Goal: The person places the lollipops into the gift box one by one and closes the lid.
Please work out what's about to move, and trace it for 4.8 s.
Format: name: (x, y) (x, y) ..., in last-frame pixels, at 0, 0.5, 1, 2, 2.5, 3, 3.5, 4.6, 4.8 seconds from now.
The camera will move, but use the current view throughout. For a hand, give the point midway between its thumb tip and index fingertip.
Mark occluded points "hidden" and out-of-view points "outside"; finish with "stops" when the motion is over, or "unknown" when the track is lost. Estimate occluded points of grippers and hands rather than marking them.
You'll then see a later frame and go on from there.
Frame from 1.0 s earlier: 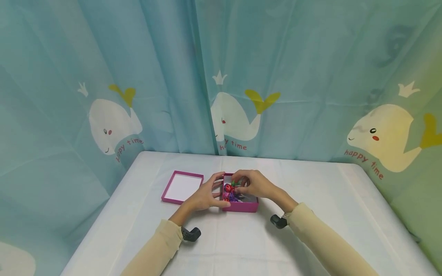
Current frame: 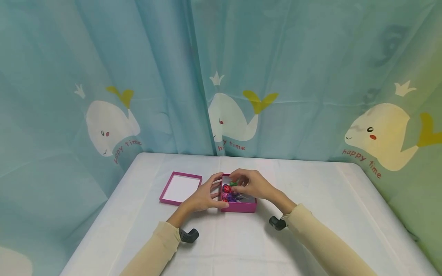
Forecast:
magenta gift box lid: (181, 189) (181, 189) (181, 189) (181, 189) (181, 189) (181, 189) (180, 188) (184, 171) (185, 171)
left hand: (225, 188) (219, 181) (211, 179) (166, 177) (163, 180) (168, 180) (168, 178) (171, 169) (171, 168)
right hand: (231, 184) (238, 172) (242, 170) (200, 178) (188, 186) (191, 185) (192, 181) (196, 168) (197, 168)

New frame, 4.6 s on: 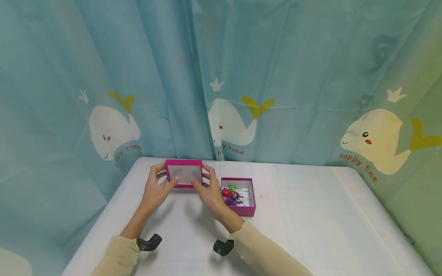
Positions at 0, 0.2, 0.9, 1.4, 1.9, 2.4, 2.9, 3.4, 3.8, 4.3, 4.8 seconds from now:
magenta gift box lid: (184, 174) (185, 173) (187, 169) (188, 166) (195, 163) (212, 164) (229, 175) (235, 182) (237, 189) stops
left hand: (172, 172) (171, 171) (173, 168) (173, 168) (180, 167) (197, 172) (215, 183) (223, 189) (225, 196) (226, 197) (225, 200)
right hand: (196, 171) (197, 171) (202, 169) (202, 168) (209, 167) (225, 169) (242, 181) (250, 189) (251, 195) stops

